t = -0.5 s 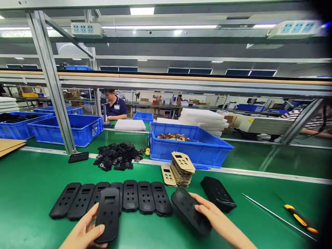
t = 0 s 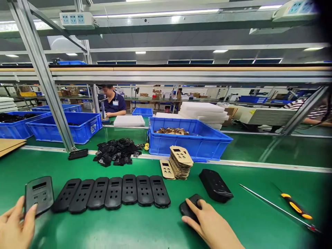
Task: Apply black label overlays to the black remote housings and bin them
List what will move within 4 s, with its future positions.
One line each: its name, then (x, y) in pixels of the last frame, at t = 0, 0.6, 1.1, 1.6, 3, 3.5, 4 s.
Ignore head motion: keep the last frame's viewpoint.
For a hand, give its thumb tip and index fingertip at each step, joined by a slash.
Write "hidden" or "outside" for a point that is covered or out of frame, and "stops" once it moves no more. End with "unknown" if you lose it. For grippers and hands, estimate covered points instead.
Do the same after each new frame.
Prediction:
black remote housing: (76, 202) (52, 195) (43, 202) (45, 201) (44, 203) (49, 199) (49, 199)
black remote housing: (192, 207) (172, 191) (176, 199) (177, 199) hidden (171, 193) (171, 193)
bunch of black button pads: hidden hidden hidden hidden hidden (107, 156) (114, 164)
right hand: (186, 212)/(185, 198) (167, 215)/(159, 197) (170, 221)/(159, 207) (167, 225)/(158, 199) unknown

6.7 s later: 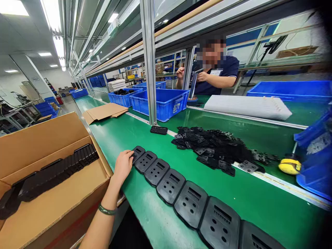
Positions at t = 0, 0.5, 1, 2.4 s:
black rubber button pad: hidden hidden outside (147, 162)
left hand: (132, 157)/(135, 152) (163, 179)/(168, 171) outside (152, 165)/(153, 160)

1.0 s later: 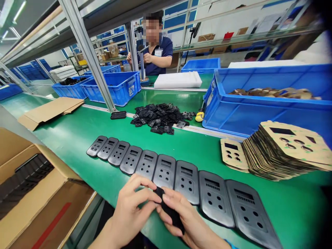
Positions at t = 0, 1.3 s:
black rubber button pad: (159, 194) (106, 150)
left hand: (153, 198)/(160, 201) (111, 152)/(113, 147)
right hand: (161, 191)/(157, 203) (166, 184)/(151, 186)

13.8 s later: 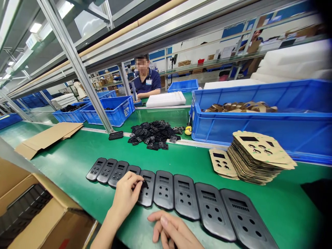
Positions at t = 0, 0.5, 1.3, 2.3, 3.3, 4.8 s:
black rubber button pad: hidden hidden (181, 241) (163, 191) stops
left hand: (141, 181)/(146, 180) (142, 188)/(142, 184) outside/(175, 228) (164, 194)/(165, 184) (161, 187)/(171, 193) (154, 148)/(154, 146)
right hand: (158, 214)/(148, 221) (157, 215)/(148, 221) (173, 193)/(154, 202) (158, 223)/(145, 242) (158, 223)/(143, 240) (158, 230)/(143, 240)

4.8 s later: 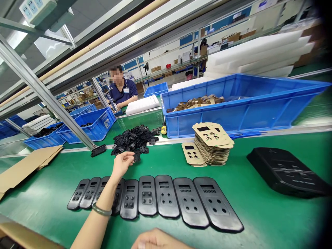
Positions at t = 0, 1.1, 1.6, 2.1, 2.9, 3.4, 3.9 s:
black rubber button pad: (136, 158) (166, 200) stops
black rubber button pad: hidden hidden hidden (142, 160) (173, 180) (188, 207) (187, 206)
black rubber button pad: hidden hidden hidden (140, 153) (161, 175) (154, 166) (176, 183)
left hand: (134, 157)/(134, 154) (164, 197)/(169, 193) (141, 154)/(141, 151) (140, 152)/(139, 152) (167, 178)/(163, 175) (155, 168)/(155, 166) (173, 188)/(173, 177)

